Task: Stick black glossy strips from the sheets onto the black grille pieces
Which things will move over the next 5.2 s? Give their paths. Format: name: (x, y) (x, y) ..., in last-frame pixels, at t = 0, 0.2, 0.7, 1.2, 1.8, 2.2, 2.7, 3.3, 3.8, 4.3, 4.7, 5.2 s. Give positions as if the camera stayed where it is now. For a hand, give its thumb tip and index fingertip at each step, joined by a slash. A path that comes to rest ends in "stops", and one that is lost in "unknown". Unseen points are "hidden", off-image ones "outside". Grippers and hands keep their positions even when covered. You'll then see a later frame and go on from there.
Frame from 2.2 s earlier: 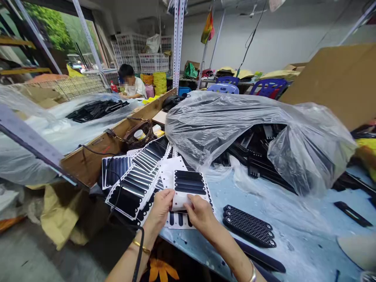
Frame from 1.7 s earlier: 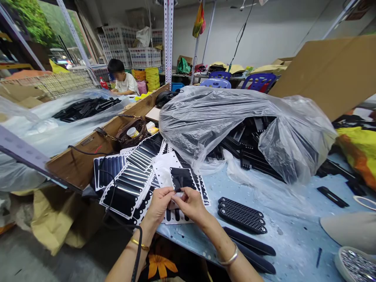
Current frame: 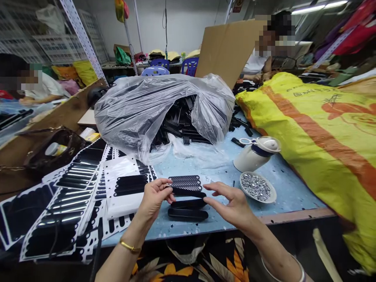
black glossy strip: (188, 193) (188, 192) (205, 182) (197, 186) (187, 193) stops
black grille piece: (186, 188) (186, 188) (186, 188) (186, 188) (186, 197) stops
left hand: (176, 188)/(174, 183) (178, 187)/(175, 182) (178, 200)/(177, 197) (172, 199)/(173, 197) (171, 196)/(173, 189) (171, 196)/(174, 191) (171, 196)/(173, 191) (171, 191)/(173, 194) stops
right hand: (206, 197)/(201, 189) (198, 195)/(193, 191) (213, 191)/(211, 190) (206, 193)/(203, 191) (204, 195)/(199, 194) (200, 194)/(195, 194) (200, 194)/(194, 195) (200, 195)/(195, 195) (198, 196)/(195, 195) (201, 197)/(197, 194) (202, 191)/(202, 191) (198, 190)/(202, 197)

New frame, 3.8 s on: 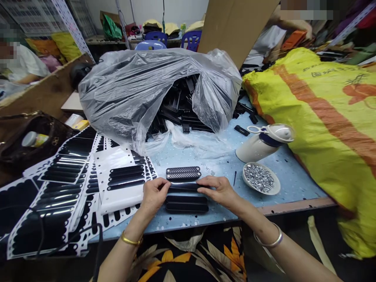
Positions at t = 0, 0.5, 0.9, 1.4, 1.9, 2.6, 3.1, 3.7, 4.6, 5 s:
white backing sheet with black strips: (121, 179) (121, 179) (121, 179) (121, 179) (121, 179) (121, 179) (134, 206) (129, 211) (139, 207) (137, 215)
black grille piece: (183, 189) (184, 189) (185, 191) (182, 192) (180, 192) (174, 192) hidden hidden hidden hidden
left hand: (168, 182)/(170, 187) (168, 182)/(170, 187) (168, 182)/(171, 186) (169, 182)/(172, 184) (169, 182)/(173, 184) (170, 183)/(175, 184) (109, 189)/(114, 187) (77, 200)/(82, 200) (116, 217)/(106, 200) (101, 215)/(99, 200)
right hand: (197, 187)/(194, 186) (201, 188)/(197, 185) (202, 182)/(202, 182) (197, 181)/(202, 188) (193, 180)/(198, 186) (184, 180)/(190, 186) (161, 181)/(163, 186) (122, 208)/(125, 205) (125, 202)/(129, 194) (120, 200)/(126, 201)

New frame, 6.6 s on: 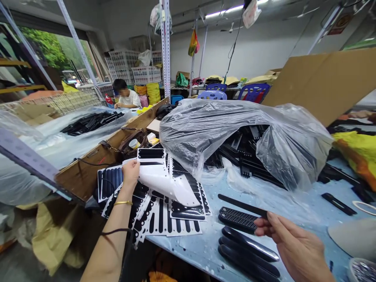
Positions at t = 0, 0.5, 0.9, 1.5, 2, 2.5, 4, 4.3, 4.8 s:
white backing sheet with black strips: (163, 179) (165, 187) stops
black glossy strip: (243, 206) (251, 227) (254, 223) (267, 231) (270, 218) (267, 229) (251, 223) stops
black grille piece: (239, 223) (239, 223) (239, 223) (239, 223) (239, 227) (242, 231) stops
left hand: (141, 162)/(142, 163) (191, 188)/(188, 193) (224, 207)/(217, 213) (241, 222)/(234, 230) (221, 224)/(222, 224) (226, 227)/(228, 223) stops
right hand: (264, 214)/(259, 215) (266, 243)/(252, 231) (267, 241)/(261, 228) (272, 246)/(261, 239) (274, 234)/(269, 237) (275, 244)/(266, 241) (265, 241)/(258, 243) (265, 240)/(257, 240) (264, 241)/(259, 244)

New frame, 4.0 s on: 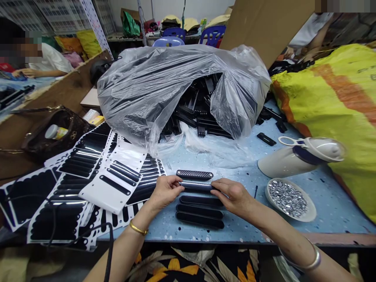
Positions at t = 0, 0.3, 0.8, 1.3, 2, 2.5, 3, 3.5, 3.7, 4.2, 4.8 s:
white backing sheet with black strips: (116, 178) (116, 178) (116, 178) (116, 178) (116, 178) (116, 178) (116, 178) (121, 175) (122, 178) (130, 188) (130, 196)
left hand: (183, 187)/(184, 183) (183, 188)/(184, 184) (184, 188)/(184, 184) (184, 183)/(182, 185) (184, 183)/(182, 186) (185, 183)/(183, 185) (187, 184)/(188, 189) (114, 169)/(112, 164) (113, 179)/(110, 166) (106, 189)/(110, 188) (110, 189)/(114, 187)
right hand: (213, 189)/(208, 192) (213, 189)/(207, 190) (212, 189)/(209, 193) (212, 189)/(206, 188) (211, 190)/(205, 186) (215, 182)/(218, 185) (213, 182)/(216, 193) unknown

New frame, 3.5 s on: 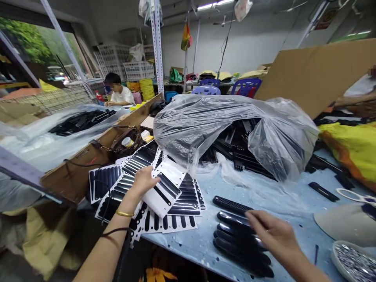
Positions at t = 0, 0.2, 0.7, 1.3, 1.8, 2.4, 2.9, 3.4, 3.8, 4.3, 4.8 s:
white backing sheet with black strips: (164, 186) (164, 189) (172, 200) (171, 208) (177, 214) (172, 208) (169, 203) stops
black glossy strip: hidden hidden hidden (175, 190) (176, 198) (272, 210) (239, 217) (237, 207) (253, 205) (232, 206) (231, 207)
left hand: (159, 180)/(158, 174) (157, 188)/(156, 177) (161, 193)/(160, 193) (162, 193)/(163, 194) (173, 199)/(174, 200) (156, 192)/(156, 192) (231, 202)/(224, 211) (237, 198)/(227, 203) (222, 204)/(216, 196) (214, 204)/(216, 199) (216, 207)/(219, 203)

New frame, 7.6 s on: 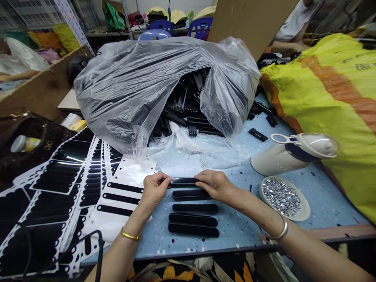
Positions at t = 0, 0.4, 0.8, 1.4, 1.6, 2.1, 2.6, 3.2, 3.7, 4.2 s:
black glossy strip: (184, 181) (186, 181) (187, 181) (190, 182) (192, 182) (193, 182) (190, 182) (191, 183) (194, 184) (193, 190)
black grille piece: (184, 184) (186, 184) (186, 184) (189, 184) (191, 185) (193, 184) (190, 184) (191, 184) (194, 185) (192, 193)
left hand: (172, 177)/(172, 182) (172, 178)/(171, 182) (172, 178)/(172, 182) (172, 177)/(174, 180) (176, 180)/(178, 181) (177, 180)/(179, 182) (181, 186)/(184, 182) (178, 183)/(183, 182) (177, 182)/(182, 180) (181, 222)/(181, 181)
right hand: (196, 182)/(192, 182) (205, 176)/(200, 174) (197, 178)/(202, 179) (211, 175)/(210, 180) (205, 178)/(209, 185) (210, 179)/(210, 185) (188, 179)/(202, 182) (203, 179)/(206, 182) (211, 184)/(207, 186) (210, 193)/(208, 179)

